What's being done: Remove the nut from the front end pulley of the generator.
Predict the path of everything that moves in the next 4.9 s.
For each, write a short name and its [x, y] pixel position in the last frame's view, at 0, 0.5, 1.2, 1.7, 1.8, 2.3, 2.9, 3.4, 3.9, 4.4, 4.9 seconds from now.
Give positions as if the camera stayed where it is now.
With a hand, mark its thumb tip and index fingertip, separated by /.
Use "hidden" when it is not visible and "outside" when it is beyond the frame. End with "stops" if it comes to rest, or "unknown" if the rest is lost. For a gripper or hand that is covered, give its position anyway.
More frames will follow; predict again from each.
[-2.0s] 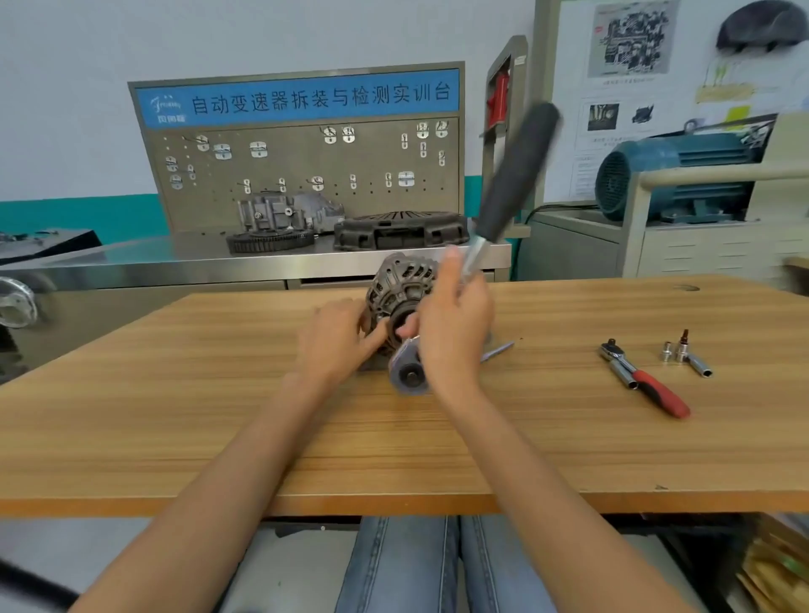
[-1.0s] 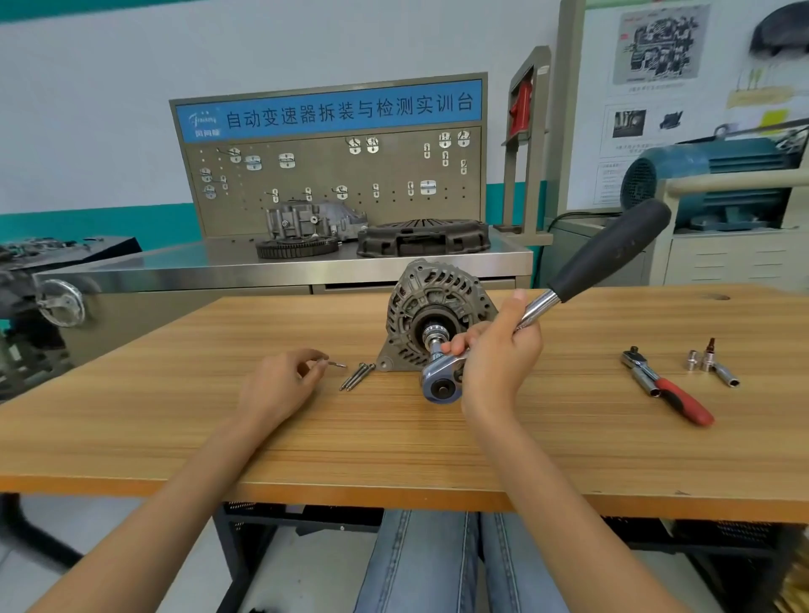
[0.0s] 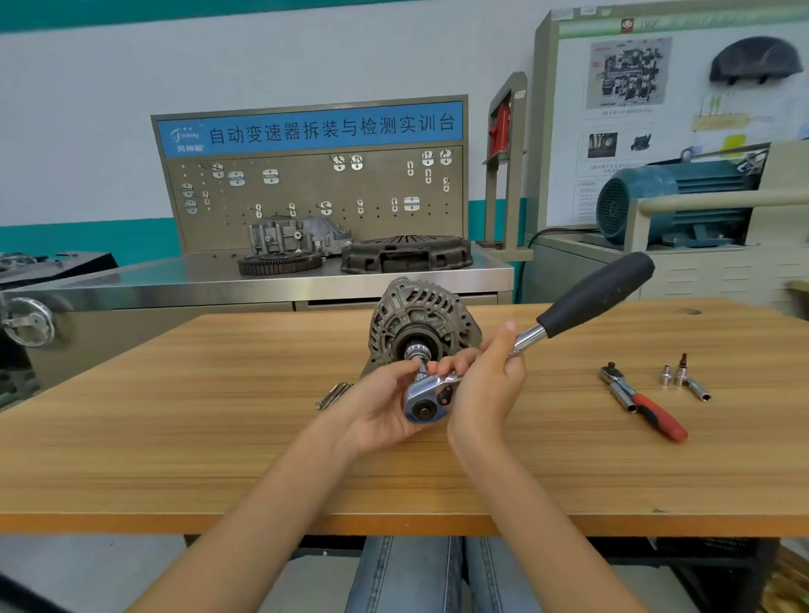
large black-handled ratchet wrench: [532, 335] [540, 366] [545, 401] [536, 428] [536, 427] [533, 416] [534, 426] [540, 412] [563, 366] [634, 358] [677, 389]
left hand: [429, 363]/[447, 374] [429, 357]/[439, 365] [429, 355]/[440, 364] [428, 359]/[441, 367] [428, 359]/[440, 365] [433, 357]/[447, 367] [430, 354]/[451, 363] [433, 353]/[455, 362] [429, 354]/[449, 360] [427, 355]/[446, 359] [426, 353]/[444, 354]
right hand: [503, 318]/[473, 345] [502, 345]/[481, 408] [423, 403]/[460, 400] [410, 417]/[455, 433] [411, 416]/[453, 428] [419, 410]/[457, 417] [414, 411]/[428, 394] [430, 405]/[443, 401] [460, 318]/[473, 326] [589, 293]/[581, 300] [627, 344]/[629, 349]

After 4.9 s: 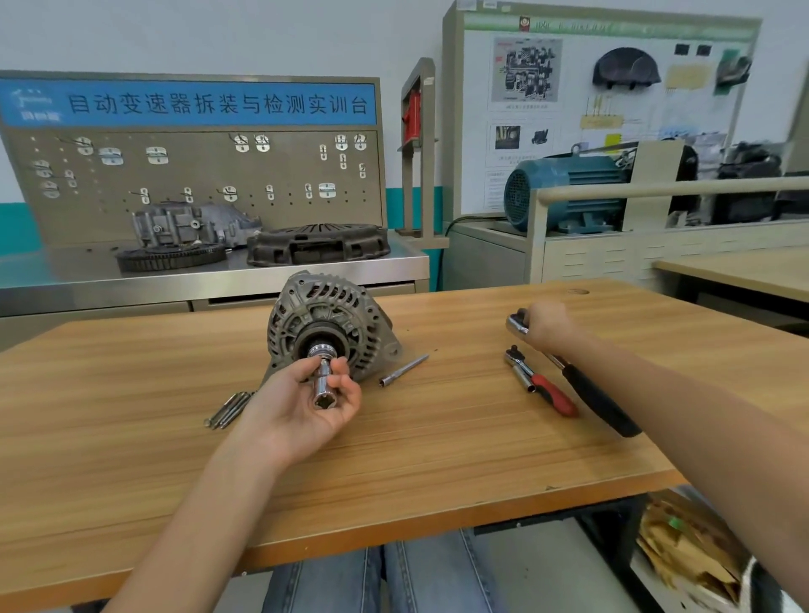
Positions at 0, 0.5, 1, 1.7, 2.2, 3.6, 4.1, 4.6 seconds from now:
thick chrome extension bar: [324, 382] [324, 382] [321, 388] [324, 381] [336, 368] [323, 381] [323, 380] [292, 398]
left hand: [328, 353]/[348, 353] [330, 357]/[351, 356] [347, 364]/[342, 379] [316, 359]/[350, 355] [326, 358]/[359, 351] [333, 345]/[336, 350] [336, 342]/[339, 349] [305, 375]/[326, 392]
right hand: [527, 327]/[529, 332] [532, 336]/[534, 341] [352, 322]/[371, 338] [324, 319]/[298, 367] [337, 319]/[309, 363] [331, 322]/[306, 365] [330, 323]/[302, 361] [344, 342]/[291, 370]

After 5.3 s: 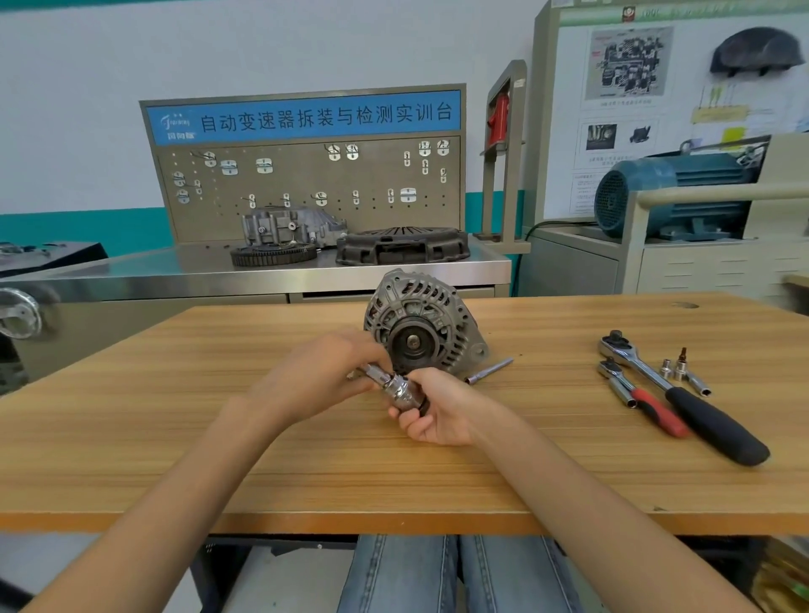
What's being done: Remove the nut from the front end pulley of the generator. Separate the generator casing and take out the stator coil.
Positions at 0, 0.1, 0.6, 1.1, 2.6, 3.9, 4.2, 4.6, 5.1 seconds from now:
thick chrome extension bar: [375, 374] [371, 371] [301, 366] [285, 372] [446, 395] [620, 395] [626, 398] stops
large chrome socket: [403, 391] [404, 388] [323, 338] [304, 333] [473, 375] [572, 356] [574, 352] stops
steel hex nut: [421, 403] [425, 402] [378, 399] [332, 397] stops
thin chrome extension bar: [489, 370] [489, 370] [489, 370] [489, 370] [489, 370] [489, 370] [489, 370] [541, 389] [597, 410]
left hand: [381, 379]/[390, 370] [381, 381]/[388, 370] [308, 357]/[313, 366] [297, 352]/[303, 358] [460, 392]/[438, 392] [623, 411]/[597, 402] [572, 378]/[552, 363] [492, 367]/[494, 362] [590, 379]/[585, 386]
right hand: [400, 384]/[384, 401] [404, 379]/[388, 399] [356, 410]/[352, 402] [372, 380]/[363, 376] [444, 375]/[457, 386] [567, 357]/[560, 344] [565, 348]/[555, 318] [585, 326]/[575, 314] [603, 310]/[589, 305]

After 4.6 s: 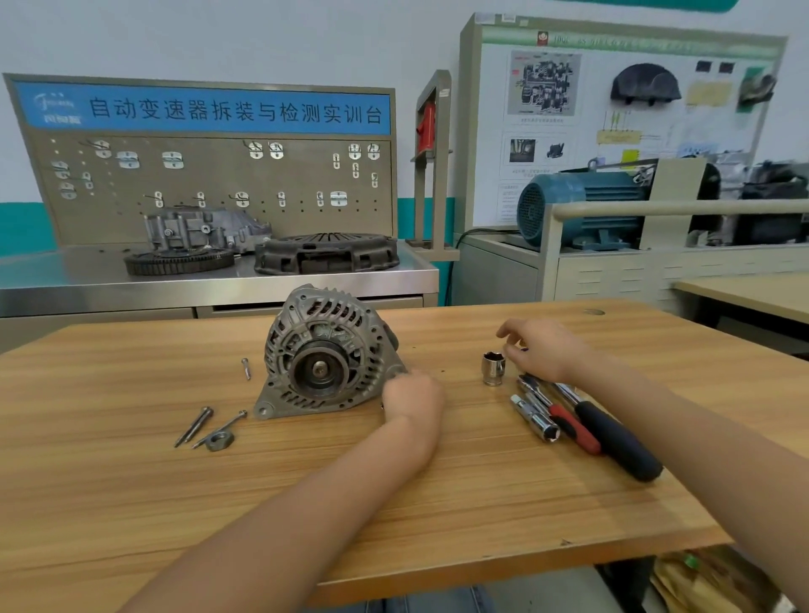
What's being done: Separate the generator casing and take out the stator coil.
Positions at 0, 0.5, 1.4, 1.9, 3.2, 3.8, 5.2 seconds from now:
black grooved pulley: [320, 369] [320, 369] [325, 364] [291, 361] [327, 371] stops
gray generator front casing with rotor: [327, 355] [327, 355] [339, 348] [325, 357] [372, 373] stops
gray vented generator rear casing: hidden hidden hidden [367, 338] [432, 367] stops
thin chrome extension bar: [455, 411] [512, 430] [516, 408] stops
left hand: [411, 389]/[415, 381] [507, 397]/[504, 403] [363, 351]/[282, 297] [294, 311]/[302, 296] [325, 366]/[329, 336] [314, 351]/[329, 346] [311, 338]/[324, 365]
right hand: [502, 342]/[494, 329] [519, 326]/[506, 320] [377, 306]/[394, 298] [358, 309]/[388, 352] [445, 339]/[442, 380] [449, 339]/[419, 373] [448, 343]/[418, 369]

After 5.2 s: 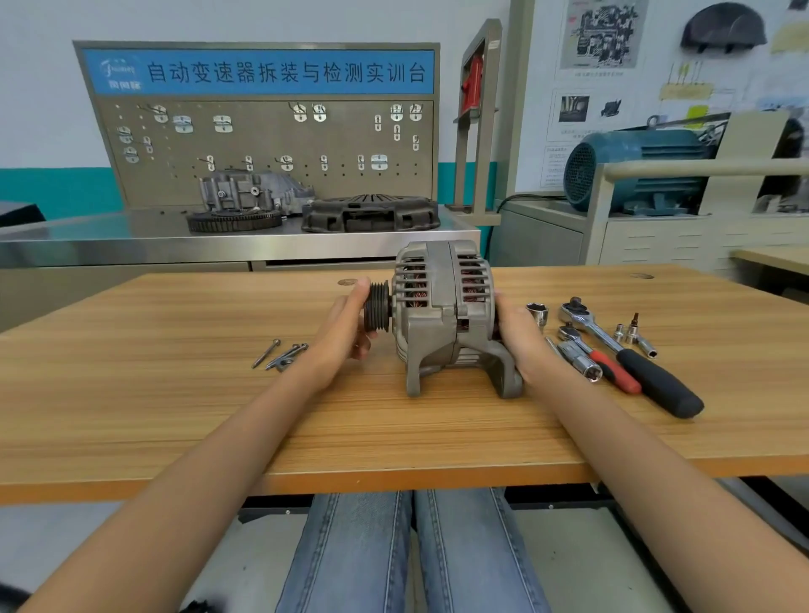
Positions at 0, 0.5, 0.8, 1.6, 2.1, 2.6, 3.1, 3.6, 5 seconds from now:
black grooved pulley: [377, 307] [376, 306] [376, 307] [375, 305] [367, 306] [340, 329] [332, 339] [322, 342] [322, 342]
gray generator front casing with rotor: [421, 311] [420, 311] [419, 311] [420, 311] [420, 311] [419, 312] [417, 312] [411, 324] [426, 357]
gray vented generator rear casing: [475, 310] [475, 310] [475, 310] [475, 309] [475, 309] [474, 310] [472, 310] [456, 319] [424, 300]
copper stator coil ring: [441, 288] [441, 287] [439, 287] [441, 287] [440, 288] [439, 289] [437, 288] [420, 288] hidden
left hand: [368, 276]/[376, 307] [363, 275]/[385, 308] [368, 274]/[378, 312] [380, 277]/[377, 332] [381, 286]/[377, 319] [351, 306]/[350, 341] [350, 336]/[337, 318] [438, 284]/[380, 249] [356, 261]/[386, 268]
right hand: [493, 288]/[464, 311] [490, 289]/[464, 313] [490, 290]/[462, 313] [490, 288]/[461, 312] [489, 290]/[463, 312] [491, 290]/[463, 315] [488, 293]/[465, 316] [488, 301]/[484, 359] [496, 263]/[474, 292]

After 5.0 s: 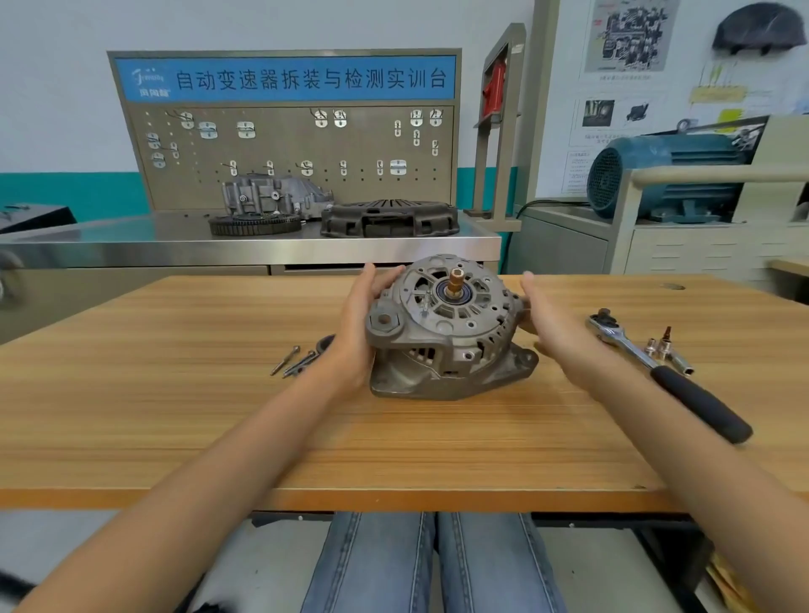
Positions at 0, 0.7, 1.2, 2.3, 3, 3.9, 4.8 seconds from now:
gray vented generator rear casing: [447, 311] [442, 194] [447, 225] [401, 274] [388, 247] stops
copper stator coil ring: hidden [445, 324] [445, 324] [445, 324] [449, 325] [453, 293] [462, 230]
left hand: [377, 269]/[407, 277] [350, 168]/[388, 168] [407, 203]/[425, 217] [416, 305]/[425, 288] [421, 367]/[416, 272] [442, 305]/[440, 247] [450, 198]/[449, 185]
right hand: [521, 273]/[497, 302] [531, 186]/[502, 204] [506, 196]/[485, 195] [446, 259]/[453, 278] [462, 365]/[470, 271] [480, 304]/[467, 250] [489, 211]/[475, 205]

